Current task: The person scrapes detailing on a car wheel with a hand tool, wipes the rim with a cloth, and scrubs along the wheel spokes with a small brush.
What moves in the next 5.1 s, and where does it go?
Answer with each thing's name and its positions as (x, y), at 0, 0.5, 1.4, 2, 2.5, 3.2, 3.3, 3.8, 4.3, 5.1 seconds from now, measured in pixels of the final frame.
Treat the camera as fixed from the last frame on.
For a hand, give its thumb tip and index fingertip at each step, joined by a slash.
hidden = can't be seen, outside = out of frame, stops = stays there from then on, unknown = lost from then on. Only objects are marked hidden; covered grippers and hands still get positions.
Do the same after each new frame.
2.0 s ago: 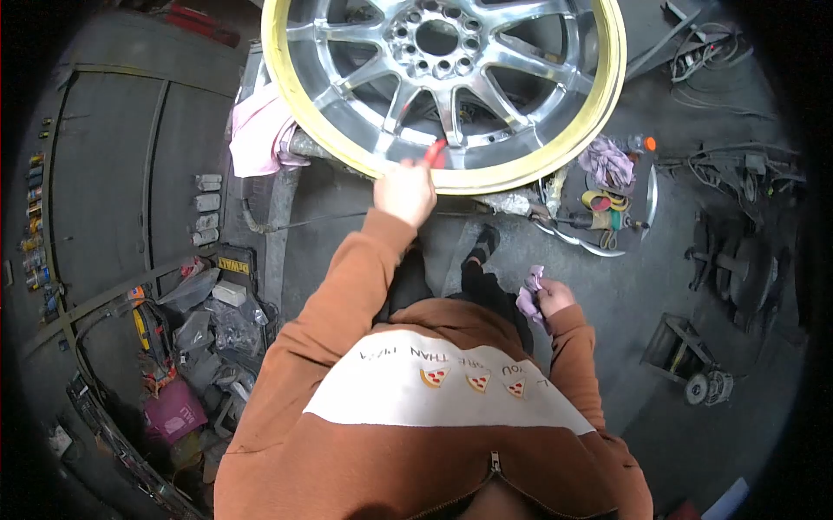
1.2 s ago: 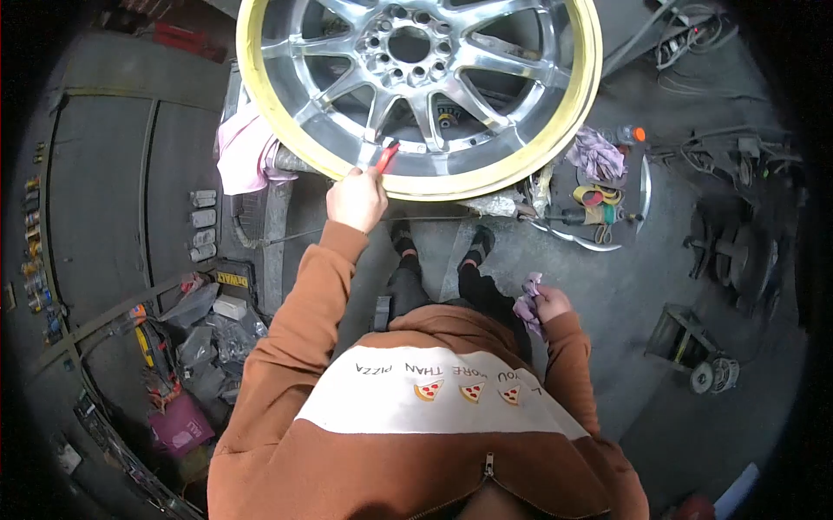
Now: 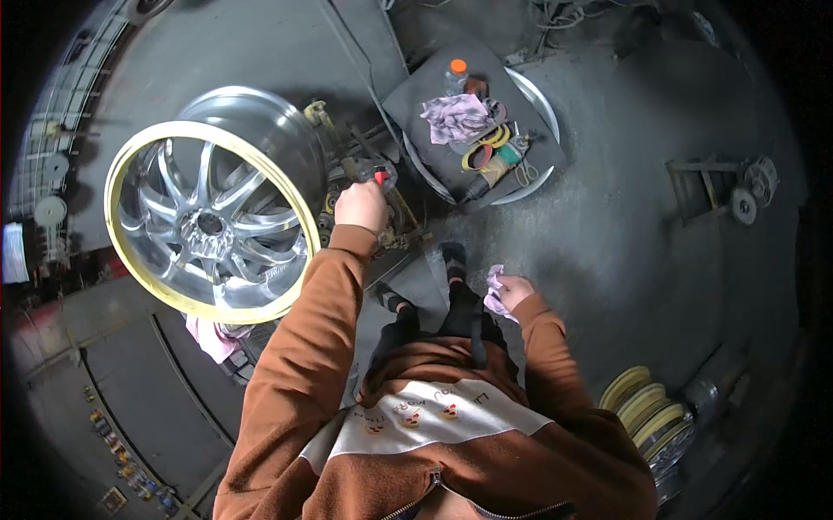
small red brush: (380, 179) (376, 183) (266, 314) (266, 298) (270, 297) (271, 297) (257, 301) (257, 302) (254, 304) (263, 300)
small crumpled purple cloth: (496, 294) (503, 292) (464, 299) (457, 313) (454, 314) (451, 313) (449, 313) (451, 311) (445, 311) (441, 311)
left hand: (374, 196)/(372, 199) (375, 203)/(368, 198) (266, 335)/(271, 328) (271, 313)/(270, 310) (273, 310)/(274, 306) (273, 311)/(274, 308) (265, 311)/(265, 309) (265, 313)/(264, 314) (258, 317)/(257, 314) (266, 316)/(267, 311)
right hand: (499, 286)/(494, 281) (507, 284)/(501, 280) (465, 286)/(461, 274) (457, 303)/(455, 291) (453, 303)/(452, 299) (449, 298)/(446, 289) (447, 302)/(445, 295) (450, 299)/(445, 291) (443, 295)/(441, 291) (438, 297)/(436, 289)

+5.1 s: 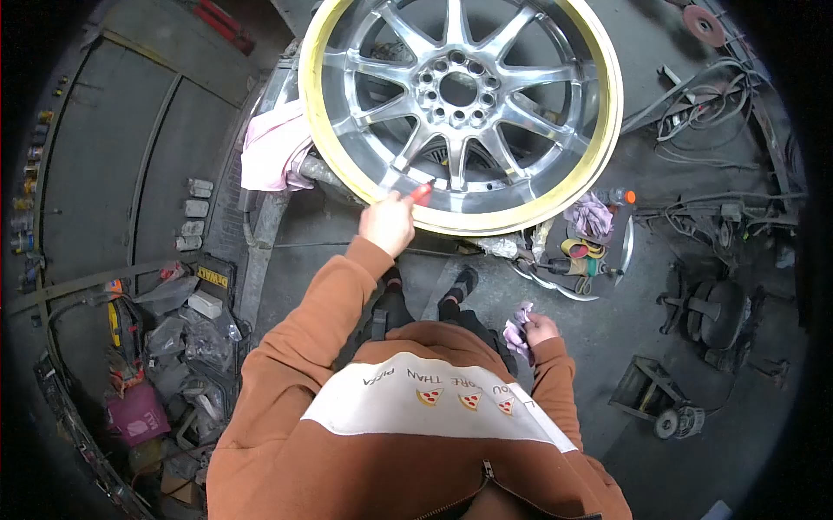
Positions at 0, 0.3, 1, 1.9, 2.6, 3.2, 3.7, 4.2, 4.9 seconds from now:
small red brush: (416, 195) (410, 190) (423, 198) hidden (526, 232) (493, 198) (484, 193) (484, 196) (467, 197)
small crumpled purple cloth: (517, 333) (516, 331) (519, 330) (541, 352) (549, 337) (535, 341) (531, 339) (530, 336) (527, 331)
left hand: (404, 210)/(404, 206) (398, 201)/(396, 200) (411, 213)/(413, 209) (578, 233)/(570, 234) (508, 259)/(507, 247) (482, 219)/(480, 212) (474, 210)/(473, 202) (474, 211)/(472, 206) (459, 217)/(456, 214)
right hand: (528, 323)/(524, 315) (528, 322)/(524, 315) (529, 325)/(526, 317) (551, 343)/(549, 336) (557, 329)/(554, 321) (545, 334)/(542, 325) (541, 330)/(538, 323) (541, 329)/(538, 321) (536, 326)/(533, 316)

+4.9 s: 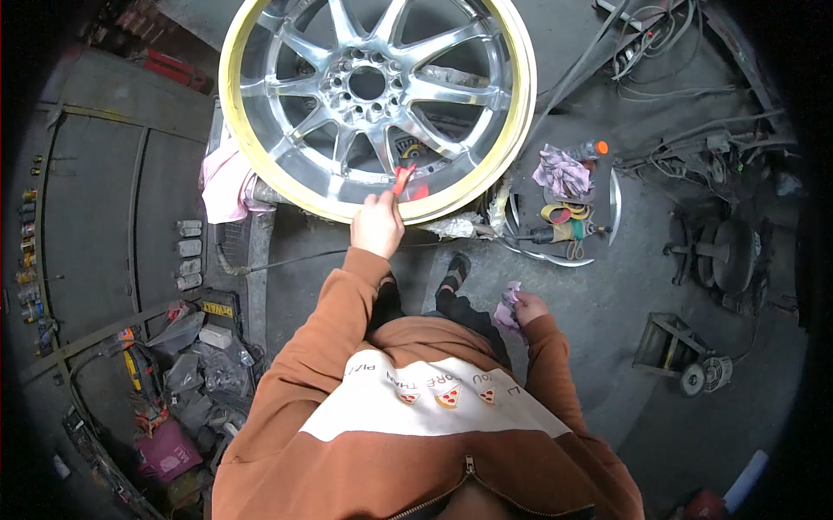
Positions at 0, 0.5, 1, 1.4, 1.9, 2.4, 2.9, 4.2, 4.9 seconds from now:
small red brush: (400, 186) (401, 189) (406, 192) (402, 185) (398, 188) (492, 206) (533, 184) (428, 183) (422, 180)
small crumpled purple cloth: (508, 309) (508, 309) (505, 308) (507, 306) (506, 312) (506, 313) (531, 327) (518, 314) (515, 318)
left hand: (395, 208)/(393, 205) (404, 206)/(399, 208) (404, 213)/(397, 213) (398, 205)/(394, 207) (393, 208)/(389, 207) (472, 236)/(474, 219) (528, 197)/(520, 198) (416, 203)/(414, 200) (412, 197)/(411, 191)
right hand: (516, 303)/(512, 293) (516, 305)/(513, 296) (513, 300)/(509, 292) (517, 300)/(513, 292) (516, 303)/(513, 297) (514, 307)/(509, 300) (538, 317)/(535, 313) (526, 304)/(524, 294) (525, 306)/(522, 299)

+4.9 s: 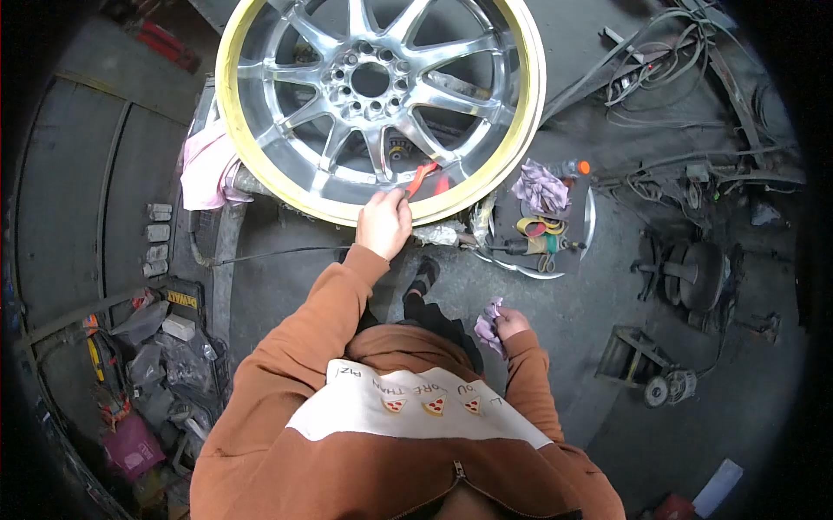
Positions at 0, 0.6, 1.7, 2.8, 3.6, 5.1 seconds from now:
small red brush: (415, 185) (417, 191) (400, 188) (399, 196) (387, 192) (392, 195)
left hand: (403, 202)/(402, 195) (405, 210)/(404, 205) (387, 205)/(388, 202) (388, 218)/(388, 213) stops

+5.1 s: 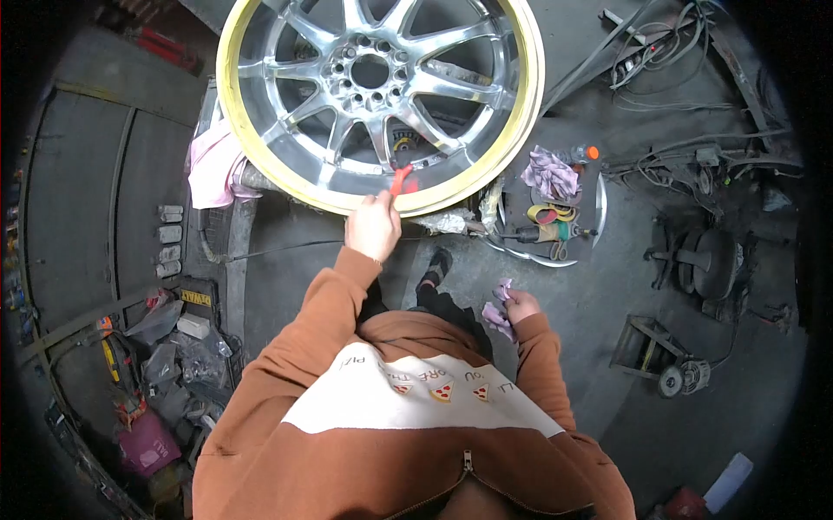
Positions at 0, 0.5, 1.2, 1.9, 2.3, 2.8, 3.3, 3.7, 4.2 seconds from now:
small red brush: (397, 185) (423, 175) (425, 175) (412, 168) (407, 169) (393, 177) (375, 187) (204, 172) (197, 131)
small crumpled purple cloth: (498, 309) (496, 314) (496, 311) (495, 327) (494, 340) (485, 327) (496, 317) (501, 292) (489, 292)
left hand: (391, 202)/(388, 200) (409, 194)/(408, 192) (416, 196)/(414, 195) (403, 192)/(401, 184) (397, 193)/(397, 184) (381, 200)/(381, 190) (359, 221)/(358, 202) (202, 195)/(200, 191) (191, 162)/(195, 168)
right hand: (508, 298)/(505, 290) (505, 302)/(503, 293) (503, 301)/(501, 293) (506, 321)/(500, 313) (500, 337)/(494, 333) (491, 324)/(486, 320) (499, 306)/(489, 304) (508, 271)/(503, 271) (503, 259)/(500, 260)

